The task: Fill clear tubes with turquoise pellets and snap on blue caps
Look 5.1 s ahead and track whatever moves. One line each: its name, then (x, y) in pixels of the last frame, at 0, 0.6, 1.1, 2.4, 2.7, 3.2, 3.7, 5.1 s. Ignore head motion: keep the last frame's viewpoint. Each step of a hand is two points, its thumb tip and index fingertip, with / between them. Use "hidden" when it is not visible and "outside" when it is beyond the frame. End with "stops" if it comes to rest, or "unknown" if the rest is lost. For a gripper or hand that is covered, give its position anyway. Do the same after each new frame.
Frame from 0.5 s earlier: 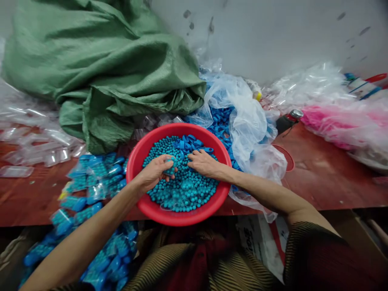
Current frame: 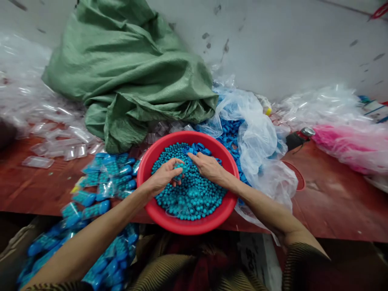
clear tube of turquoise pellets: (178, 172) (178, 169) (178, 169) (178, 168) (179, 169) (180, 170) (178, 167) (173, 164)
blue cap: (192, 154) (183, 161) (181, 161) (182, 160) (183, 162) (184, 163) (180, 158) (174, 153)
left hand: (187, 168)/(183, 164) (185, 167)/(184, 157) (185, 166)/(184, 154) (185, 164)/(184, 156) (186, 168)/(185, 160) (187, 166)/(185, 158) (184, 163)/(184, 152) (178, 155)/(178, 149)
right hand: (195, 162)/(188, 156) (187, 162)/(182, 160) (186, 163)/(186, 166) (186, 162)/(189, 168) (187, 166)/(188, 171) (192, 155)/(189, 144) (175, 180)/(177, 152) (169, 171)/(173, 149)

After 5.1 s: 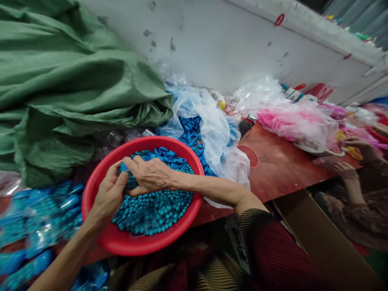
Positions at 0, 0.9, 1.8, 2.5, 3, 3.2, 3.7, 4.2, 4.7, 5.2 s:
clear tube of turquoise pellets: hidden hidden (150, 183) (144, 181) (138, 175) (138, 174) (138, 180) stops
left hand: (129, 170)/(131, 162) (56, 196)/(36, 181) (155, 183)/(153, 179) (150, 177)/(148, 173) (143, 171)/(139, 167) (143, 171)/(139, 166) (145, 174)/(142, 172) (145, 175)/(142, 170) (142, 174)/(139, 169) (145, 175)/(142, 167)
right hand: (123, 190)/(123, 164) (150, 206)/(148, 194) (148, 176)/(151, 177) (154, 172)/(155, 171) (147, 170)/(150, 166) (152, 171)/(153, 164) (160, 169)/(159, 166) (160, 168)/(155, 164) (152, 165)/(150, 160) (155, 165)/(148, 158)

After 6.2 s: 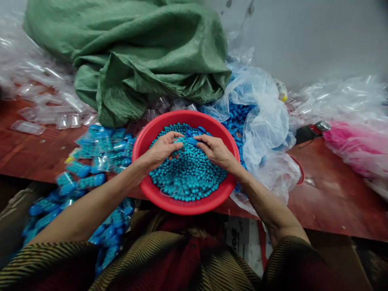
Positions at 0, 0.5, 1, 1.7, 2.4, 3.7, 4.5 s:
blue cap: (192, 141) (193, 141) (185, 140) (185, 142) (183, 140) hidden hidden
left hand: (187, 145)/(184, 138) (188, 145)/(185, 138) (188, 144)/(186, 135) (190, 149)/(187, 135) (189, 148)/(186, 135) (186, 140)/(181, 138) (109, 128)/(109, 120)
right hand: (196, 144)/(189, 140) (197, 142)/(192, 140) (191, 141)/(192, 142) (192, 143)/(189, 144) (188, 146)/(185, 147) (171, 158)/(173, 123) (194, 194)/(186, 181)

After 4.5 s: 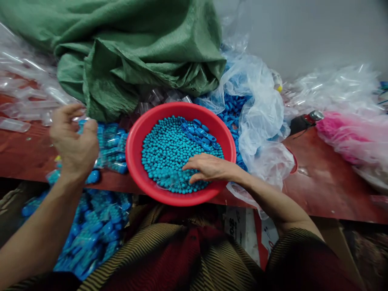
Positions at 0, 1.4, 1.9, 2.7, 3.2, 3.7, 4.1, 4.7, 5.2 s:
blue cap: hidden hidden (181, 136) (176, 138) (179, 136) (174, 136) (170, 135) hidden hidden
left hand: (98, 121)/(98, 113) (183, 142)/(179, 143) (183, 142)/(181, 135) (179, 143)/(180, 133) (184, 142)/(182, 130) (184, 142)/(183, 133) (181, 138)/(178, 131) (106, 121)/(97, 102) (193, 155)/(195, 149)
right hand: (190, 187)/(182, 174) (188, 134)/(191, 134) (186, 138)/(181, 140) (184, 145)/(177, 142) (181, 138)/(177, 123) (171, 154)/(173, 122) (165, 151)/(167, 121) (204, 186)/(195, 177) (195, 152)/(192, 148)

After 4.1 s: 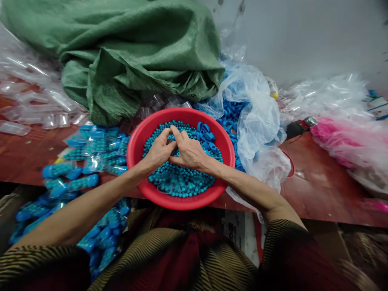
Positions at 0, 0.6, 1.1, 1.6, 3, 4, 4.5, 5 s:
clear tube of turquoise pellets: hidden hidden (192, 155) (181, 157) (180, 150) (178, 150) (179, 148) (173, 148)
blue cap: hidden hidden hidden hidden (191, 146) (181, 144) (180, 138) (172, 137)
left hand: (182, 142)/(179, 135) (110, 126)/(102, 108) (194, 158)/(195, 153) (188, 157)/(186, 155) (188, 151)/(187, 140) (186, 148)/(184, 141) (185, 143)/(185, 132) (179, 136)/(177, 135)
right hand: (166, 155)/(169, 125) (204, 189)/(195, 180) (196, 155)/(193, 152) (194, 164)/(196, 163) (190, 143)/(190, 148) (190, 143)/(184, 135) (173, 162)/(178, 127) (166, 157)/(169, 131)

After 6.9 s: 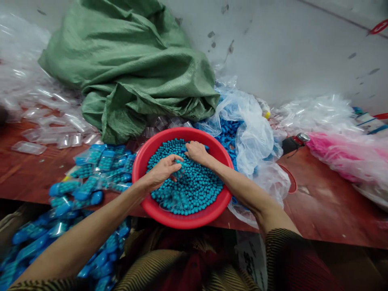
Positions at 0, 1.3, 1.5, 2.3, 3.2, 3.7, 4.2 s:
blue cap: hidden (185, 164) (192, 163) (182, 162) (179, 157) (175, 157) hidden
left hand: (185, 165)/(183, 162) (184, 169)/(185, 159) (185, 167)/(185, 158) (186, 164)/(185, 157) (184, 163)/(183, 150) (183, 160)/(182, 155) unknown
right hand: (185, 151)/(187, 148) (193, 165)/(187, 165) (198, 165)/(193, 164) (187, 166)/(183, 168) (173, 182)/(178, 147) (170, 175)/(172, 147) (186, 216)/(185, 194)

